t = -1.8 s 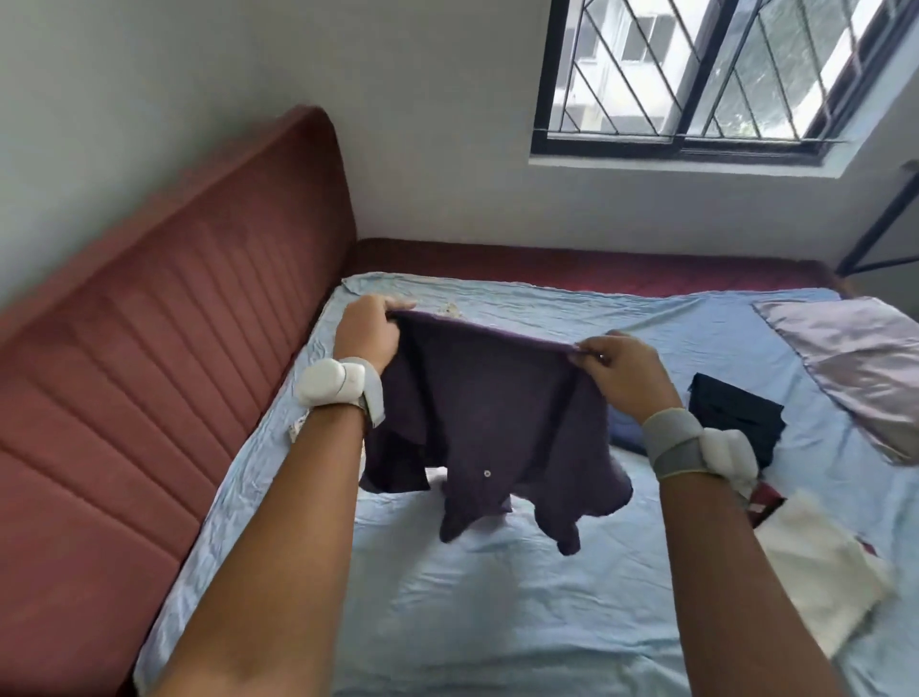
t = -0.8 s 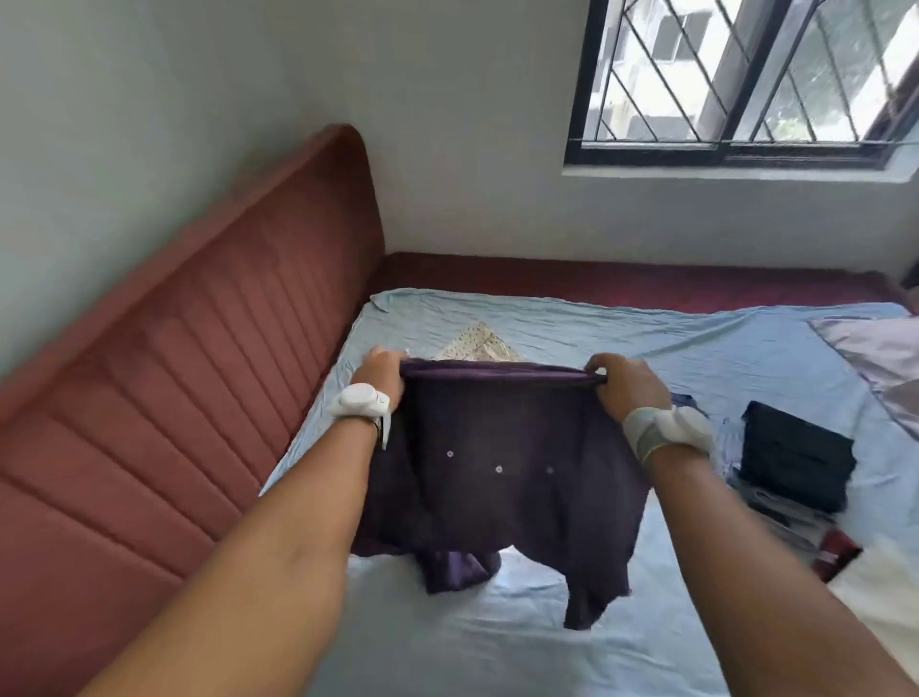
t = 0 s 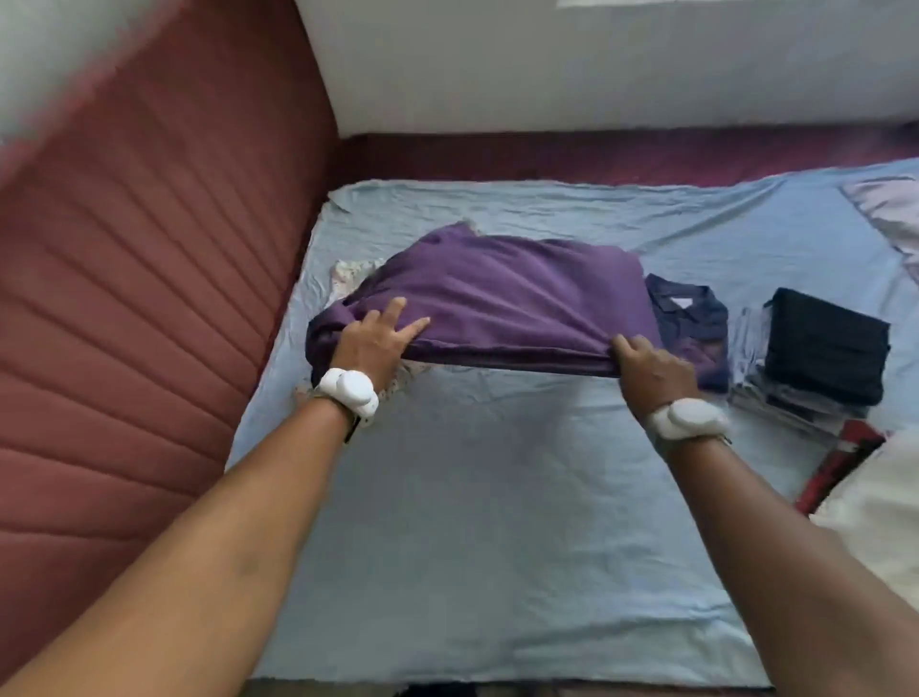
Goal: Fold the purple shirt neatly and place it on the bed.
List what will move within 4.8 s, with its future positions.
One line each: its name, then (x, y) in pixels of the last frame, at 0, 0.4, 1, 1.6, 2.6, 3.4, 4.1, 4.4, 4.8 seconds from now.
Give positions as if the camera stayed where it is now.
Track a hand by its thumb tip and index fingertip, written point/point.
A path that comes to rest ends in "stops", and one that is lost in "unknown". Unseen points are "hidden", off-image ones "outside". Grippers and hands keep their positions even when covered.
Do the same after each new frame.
purple shirt: (495, 302) (517, 425) (517, 451) (473, 439) (503, 449) (494, 447) (527, 450) (510, 435) (508, 445)
left hand: (378, 351)/(418, 338) (414, 515)/(438, 509) (361, 473)/(354, 474) (341, 472)/(332, 456) (464, 572)/(431, 501) (577, 432)/(560, 405) (583, 378)/(578, 354) (598, 400)/(593, 375) (613, 509)/(608, 474)
right hand: (627, 371)/(620, 356) (568, 552)/(583, 502) (458, 521)/(471, 499) (429, 504)/(444, 477) (492, 562)/(535, 527) (638, 483)/(658, 464) (596, 404)/(608, 381) (605, 450)/(622, 426) (651, 513)/(672, 494)

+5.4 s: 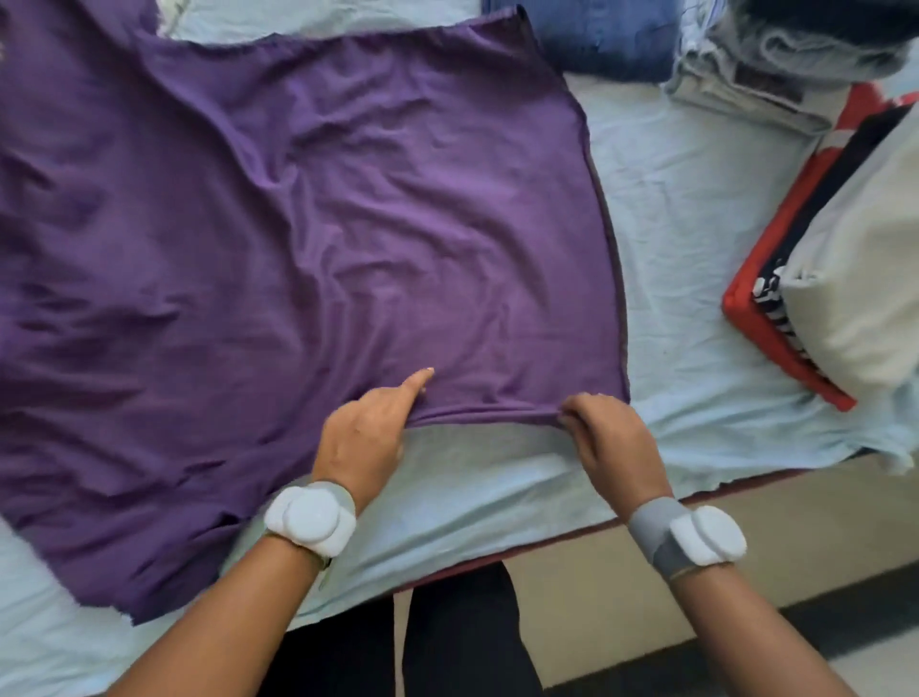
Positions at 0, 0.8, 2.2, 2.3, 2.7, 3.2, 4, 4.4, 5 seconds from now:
purple shirt: (280, 259) (254, 216) (136, 201) (128, 196) (129, 211) (142, 208) (133, 207) (156, 211) (181, 212)
left hand: (388, 421)/(421, 365) (234, 293)/(231, 262) outside outside outside outside (61, 306)/(34, 260) (4, 273)/outside (5, 290)/outside
right hand: (566, 409)/(567, 418) (253, 419)/(254, 337) (124, 343)/(144, 319) (112, 331)/(123, 307) (117, 346)/(128, 320) (88, 337)/(120, 334) (63, 316)/(131, 312) (97, 218)/(80, 216) (154, 297)/(165, 222)

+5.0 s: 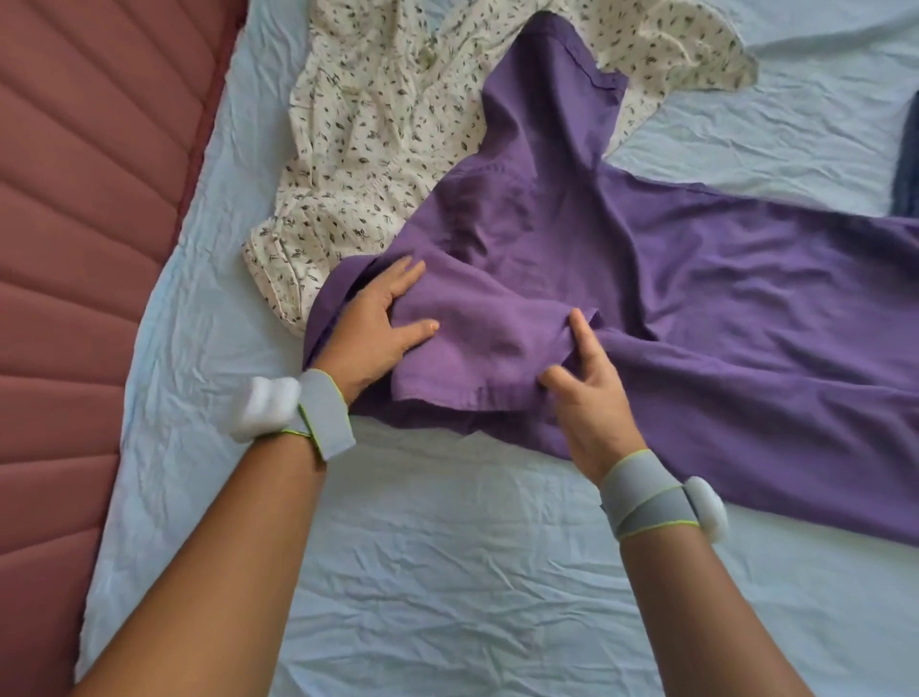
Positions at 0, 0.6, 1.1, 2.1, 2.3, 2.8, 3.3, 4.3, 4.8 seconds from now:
purple shirt: (617, 316) (636, 320) (623, 334) (682, 347) (665, 364) (654, 365) (706, 377) (690, 372) (632, 360)
left hand: (431, 329)/(423, 266) (569, 362)/(538, 309) (740, 289)/(730, 239) (766, 343)/(771, 315) (798, 430)/(766, 379) (883, 391)/(866, 312) outside/(889, 327) (660, 261)/(657, 225) (544, 177)/(520, 180)
right hand: (541, 376)/(570, 312) (607, 373)/(615, 333) (793, 311)/(809, 264) outside (908, 464)/(908, 403) outside/(913, 312) outside (708, 320)/(669, 308) (621, 279)/(619, 257)

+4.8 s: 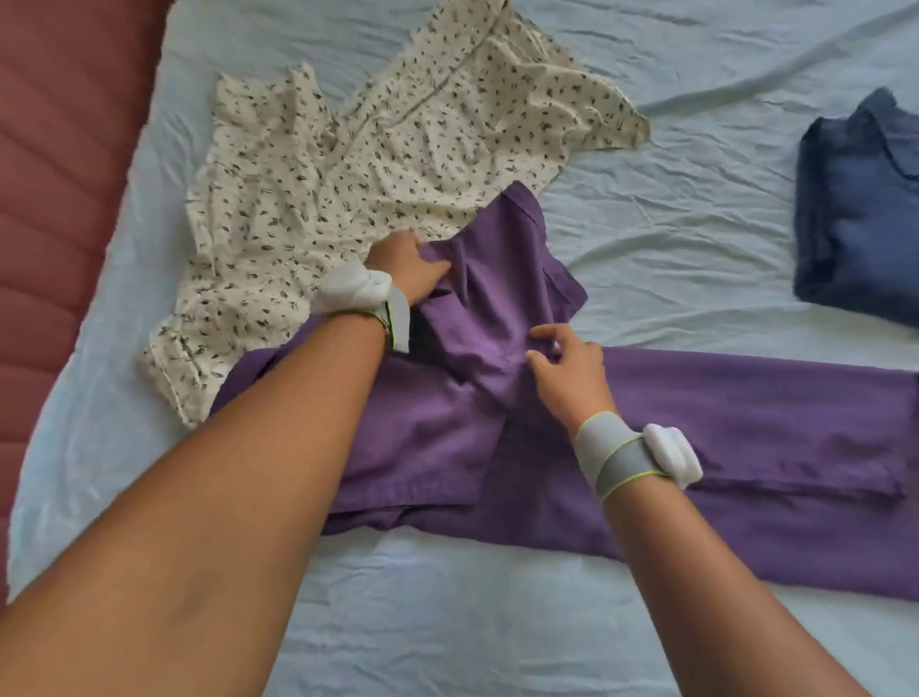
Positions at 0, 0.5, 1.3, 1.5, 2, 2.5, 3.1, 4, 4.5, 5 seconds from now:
purple shirt: (553, 431) (536, 446) (521, 450) (525, 451) (544, 445) (600, 461) (497, 452) (533, 470) (618, 513) (554, 491)
left hand: (443, 254)/(422, 257) (357, 381)/(336, 387) (436, 447)/(412, 389) (454, 449)/(413, 383) (682, 480)/(653, 413) (916, 526)/(848, 431) (636, 456)/(619, 394) (643, 478)/(621, 444) (552, 432)/(592, 440) (511, 442)/(461, 387)
right hand: (531, 349)/(528, 325) (497, 416)/(531, 365) (476, 433)/(492, 398) (501, 425)/(514, 396) (743, 447)/(781, 413) (884, 455)/(903, 432) (701, 427)/(707, 393) (775, 451)/(761, 448) (612, 463)/(615, 423) (634, 462)/(668, 407)

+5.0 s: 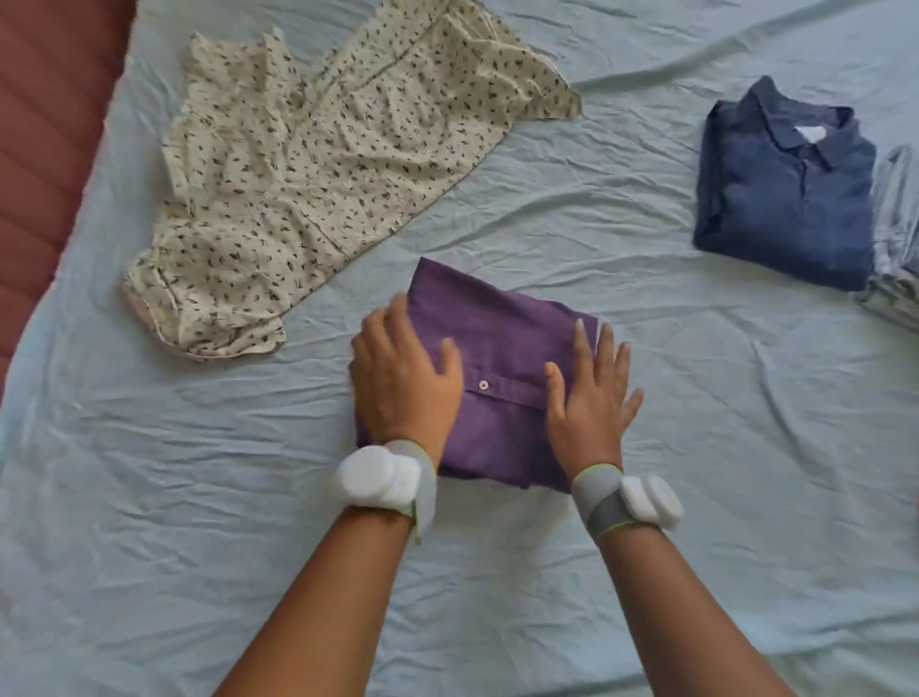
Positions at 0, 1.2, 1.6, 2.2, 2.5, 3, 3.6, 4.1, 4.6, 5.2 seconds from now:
purple shirt: (485, 385) (483, 290) (459, 360) (457, 344) (456, 341) (455, 341) (459, 347) (468, 358) (468, 350) (464, 359)
left hand: (448, 340)/(409, 298) (376, 267)/(420, 278) (381, 322)/(362, 322) (384, 240)/(395, 245) (407, 259)/(392, 265) (400, 241)/(397, 243) (394, 260)/(377, 251) (492, 277)/(493, 270) (483, 315)/(452, 274) (430, 364)/(373, 347)
right hand: (551, 364)/(579, 321) (477, 397)/(430, 365) (443, 401)/(442, 383) (392, 421)/(415, 361) (397, 408)/(399, 365) (397, 404)/(398, 368) (394, 406)/(407, 365) (500, 260)/(542, 271) (535, 309)/(550, 284) (504, 362)/(536, 342)

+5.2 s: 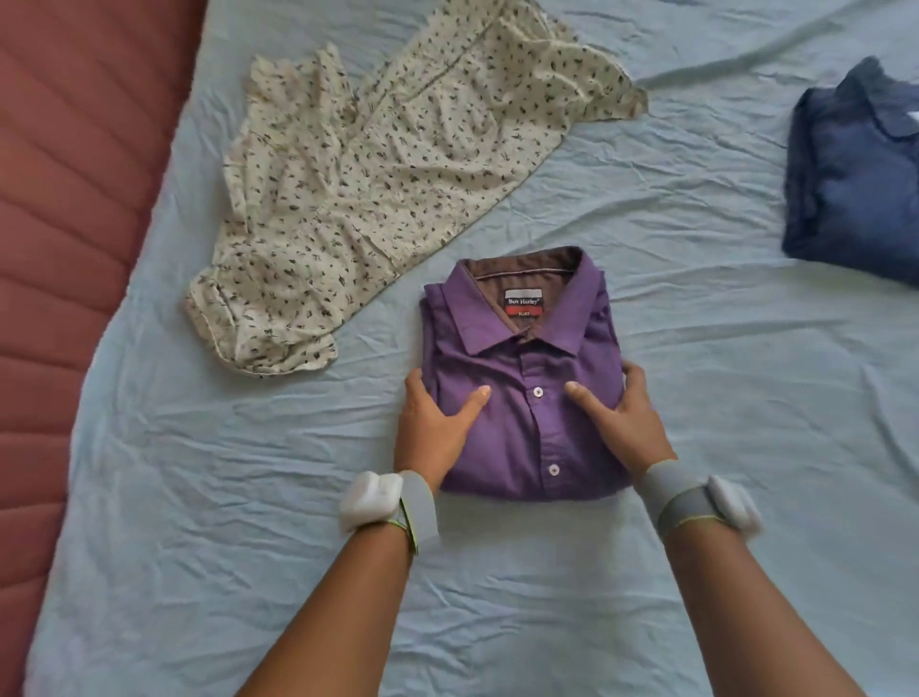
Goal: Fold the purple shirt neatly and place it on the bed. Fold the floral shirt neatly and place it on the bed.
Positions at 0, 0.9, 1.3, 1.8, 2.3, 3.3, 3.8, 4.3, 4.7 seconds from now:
purple shirt: (526, 381) outside outside outside stops
cream floral shirt: (388, 172) (388, 172) (388, 172) (388, 172) (403, 182) (440, 334) (534, 357) (532, 336) (519, 281)
left hand: (486, 384)/(424, 364) outside (858, 202)/(791, 189) (690, 212)/(656, 193) (305, 294)/(266, 268) (255, 357)/(285, 325) unknown
right hand: (566, 383)/(601, 360) outside outside (760, 245)/(761, 206) (367, 299)/(379, 255) (491, 502)/(478, 539) unknown

